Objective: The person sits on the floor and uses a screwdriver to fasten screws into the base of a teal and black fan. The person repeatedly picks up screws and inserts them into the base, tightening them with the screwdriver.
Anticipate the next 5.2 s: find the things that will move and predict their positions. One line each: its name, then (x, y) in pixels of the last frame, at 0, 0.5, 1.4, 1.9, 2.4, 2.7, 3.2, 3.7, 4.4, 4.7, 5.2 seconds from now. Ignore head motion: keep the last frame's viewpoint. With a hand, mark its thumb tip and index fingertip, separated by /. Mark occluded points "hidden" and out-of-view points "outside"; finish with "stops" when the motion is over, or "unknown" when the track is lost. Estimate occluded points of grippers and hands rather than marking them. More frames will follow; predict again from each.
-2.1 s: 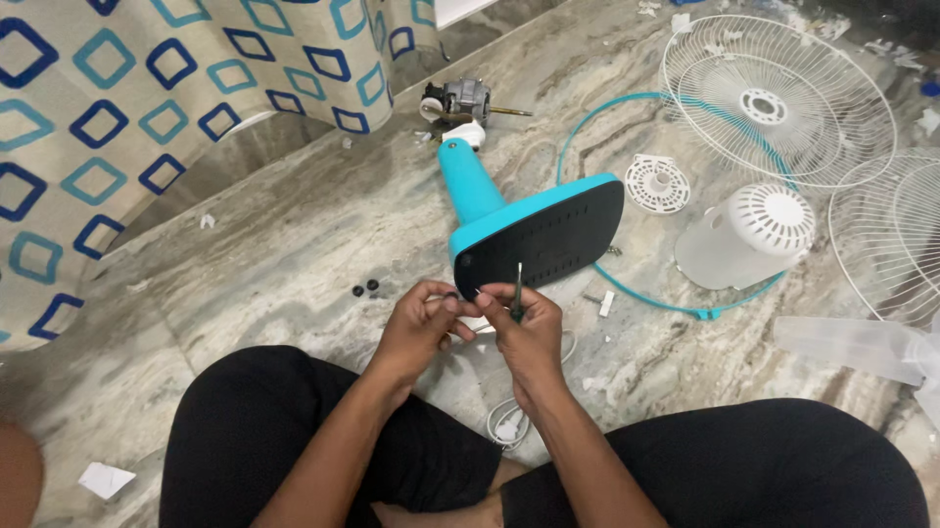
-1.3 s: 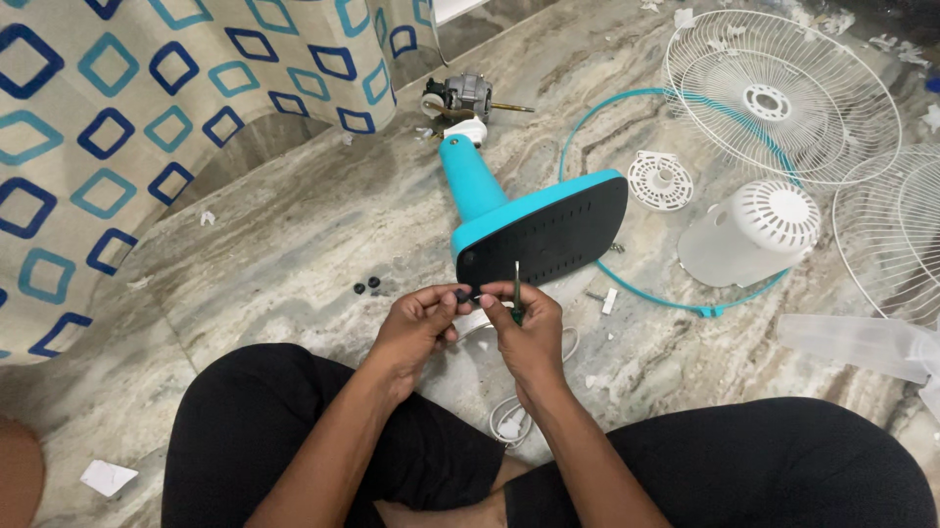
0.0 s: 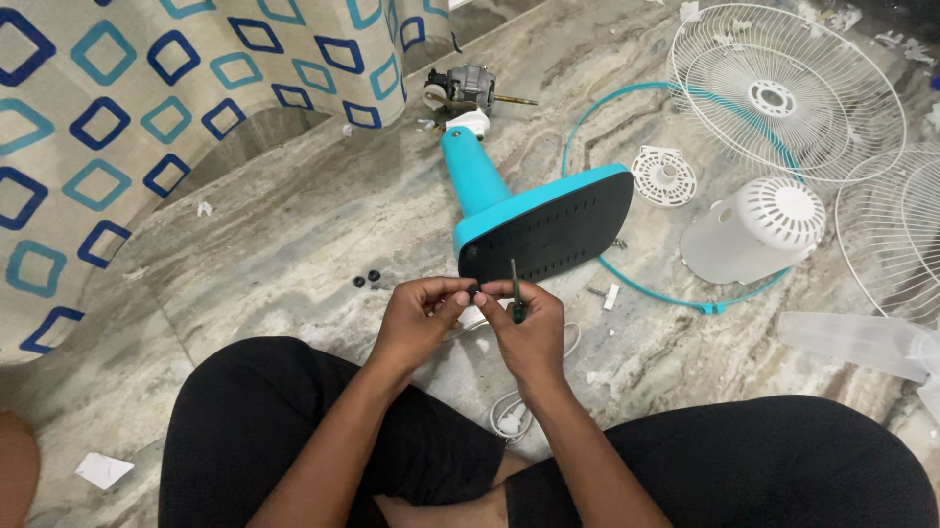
teal and black fan base: (533, 219) (533, 219) (533, 219) (539, 221) (516, 229) (470, 246) (455, 243) stops
green-handled screwdriver: (517, 295) (518, 295) (518, 295) (538, 288) (566, 286) (591, 276) (592, 267) (597, 263) (601, 260) (591, 267) (580, 292)
small black rubber foot: (473, 290) (477, 290) (481, 290) (513, 282) (535, 272) (558, 258) (558, 247) (556, 241) stops
left hand: (469, 297)/(476, 286) (472, 299)/(475, 284) (475, 298)/(477, 282) (487, 259)/(463, 223) (463, 249)/(454, 207) (412, 267)/(407, 222) (542, 259)/(540, 213) (542, 256)/(535, 216) (551, 251)/(538, 217) stops
right hand: (476, 296)/(482, 290) (479, 299)/(486, 286) (481, 299)/(483, 286) (505, 290)/(507, 278) (529, 279)/(530, 266) (555, 266)/(561, 253) (557, 256)/(562, 243) (556, 250)/(563, 243) (557, 254)/(566, 252) (558, 271)/(565, 249) (574, 305)/(588, 290)

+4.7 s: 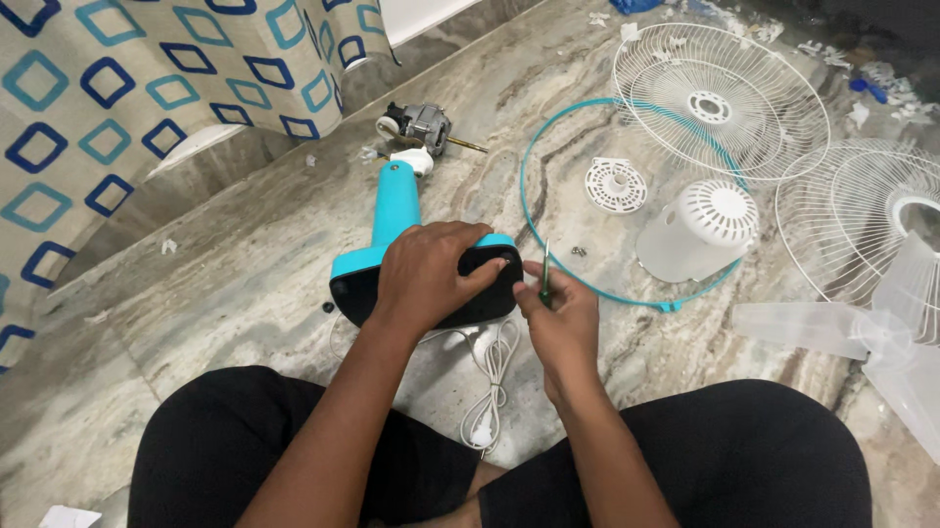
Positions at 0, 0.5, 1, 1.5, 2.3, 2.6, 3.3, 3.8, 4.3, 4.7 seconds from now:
green-handled screwdriver: (545, 279) (534, 304) (531, 308) (531, 308) (532, 309) (531, 310) (522, 287) (527, 297) stops
right hand: (514, 285)/(520, 263) (529, 317)/(542, 301) (524, 317)/(534, 305) (526, 319)/(536, 303) (524, 319)/(534, 303) (523, 317)/(532, 302) (525, 301)/(521, 302) (523, 308)/(532, 289) (519, 306)/(536, 285) (521, 302)/(529, 285)

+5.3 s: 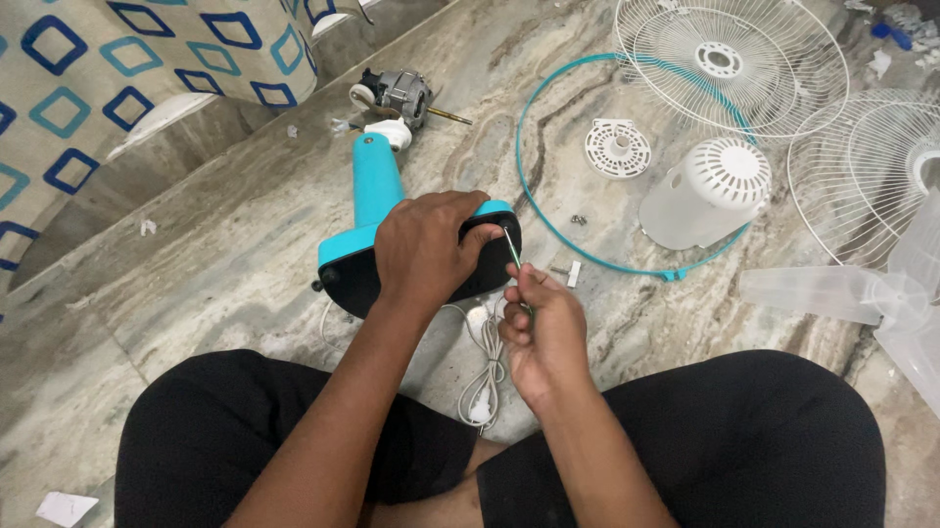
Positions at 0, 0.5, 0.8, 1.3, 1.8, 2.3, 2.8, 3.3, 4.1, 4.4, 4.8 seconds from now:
right hand: (526, 270)/(513, 270) (519, 273)/(529, 266) (523, 275)/(534, 265) (522, 276)/(532, 264) (515, 269)/(519, 270) (533, 263)/(512, 278) (523, 275)/(530, 268) (515, 285)/(527, 259) (514, 284)/(527, 263) (513, 283)/(526, 262) (508, 282)/(522, 269)

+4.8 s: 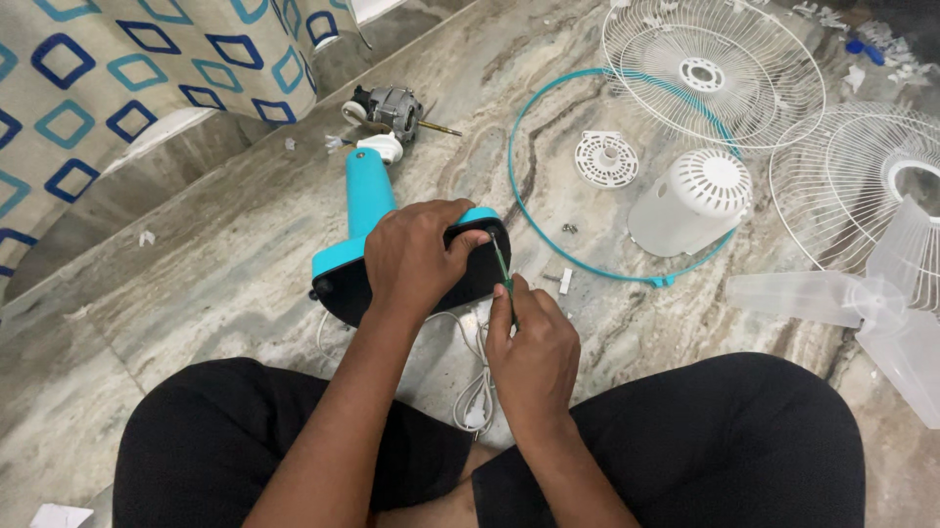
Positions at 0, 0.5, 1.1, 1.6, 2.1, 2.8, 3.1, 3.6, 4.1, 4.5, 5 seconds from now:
right hand: (501, 289)/(513, 276) (520, 281)/(495, 296) (507, 290)/(513, 283) (505, 288)/(515, 280) (504, 287)/(511, 280) (520, 273)/(514, 296) (518, 289)/(527, 272) (519, 280)/(521, 263) (516, 280)/(521, 262) (505, 288)/(513, 269) (516, 281)/(493, 283)

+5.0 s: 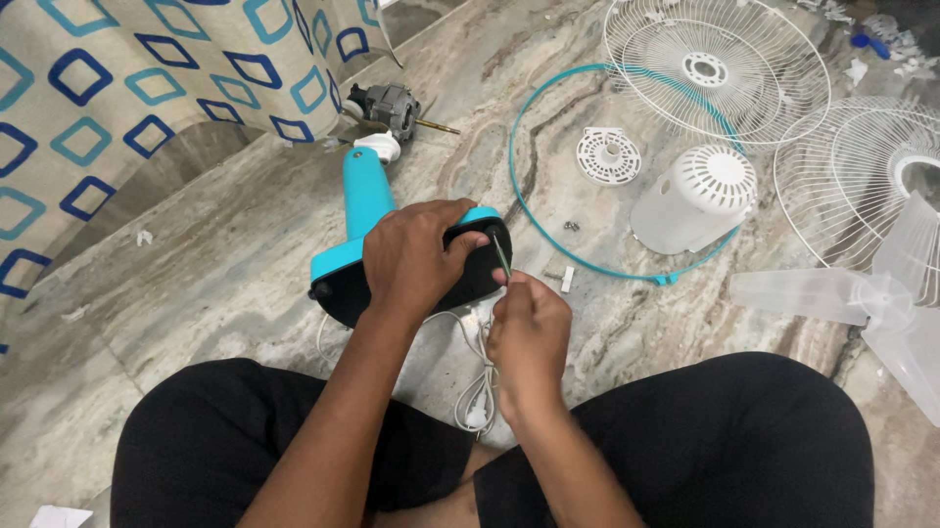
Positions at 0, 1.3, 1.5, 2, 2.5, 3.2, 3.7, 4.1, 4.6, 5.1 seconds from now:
green-handled screwdriver: (504, 264) (505, 259) (510, 266) (518, 278) (504, 260) (504, 259) (509, 269) (508, 273) (507, 274) (498, 261)
right hand: (516, 279)/(494, 281) (502, 276)/(510, 275) (516, 268)/(498, 274) (517, 279)/(518, 274) (502, 279)/(506, 276) (515, 266)/(510, 268) (504, 281)/(513, 257) (501, 284)/(513, 261) (498, 284)/(510, 261) (493, 285)/(504, 268)

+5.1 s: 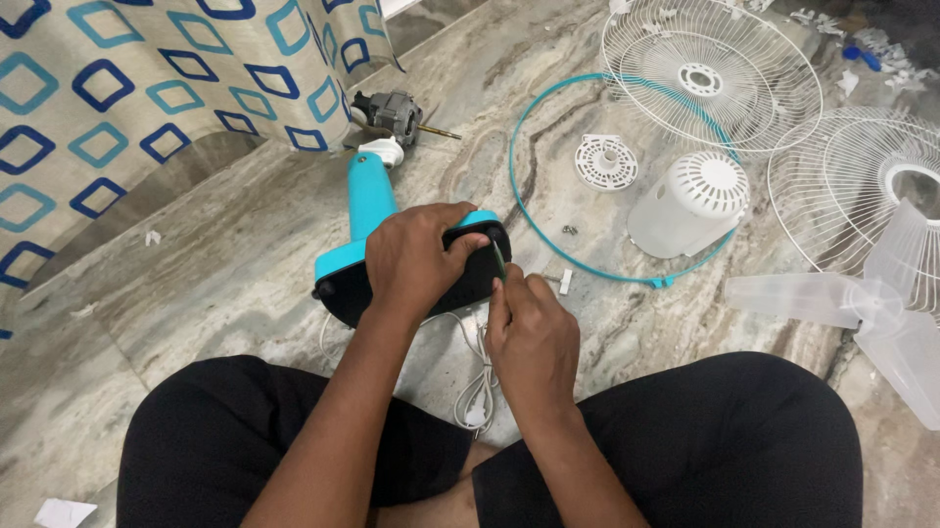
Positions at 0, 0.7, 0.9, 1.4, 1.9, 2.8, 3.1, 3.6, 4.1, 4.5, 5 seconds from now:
teal and black fan base: (399, 252) (399, 253) (400, 255) (399, 256) (399, 256) (399, 256) (400, 258) (397, 253) (403, 264) (411, 261) (444, 240)
green-handled screwdriver: (501, 263) (509, 257) (522, 282) (515, 277) (514, 277) (508, 273) (508, 264) (515, 281) (527, 280) (491, 267) (533, 272)
left hand: (489, 241)/(471, 210) (489, 243)/(471, 208) (489, 243)/(471, 208) (487, 243)/(469, 209) (487, 242)/(469, 210) (488, 243)/(472, 211) (490, 244)/(472, 210) (486, 243)/(470, 207) (317, 245)/(308, 215) (361, 316)/(342, 280) (395, 314)/(379, 276)
right hand: (497, 286)/(507, 269) (518, 266)/(501, 269) (515, 272)/(523, 280) (509, 277)/(521, 277) (507, 278)/(520, 273) (501, 278)/(513, 270) (515, 281)/(497, 287) (530, 276)/(502, 280) (544, 287)/(515, 273) (495, 290)/(492, 266) (529, 292)/(523, 279)

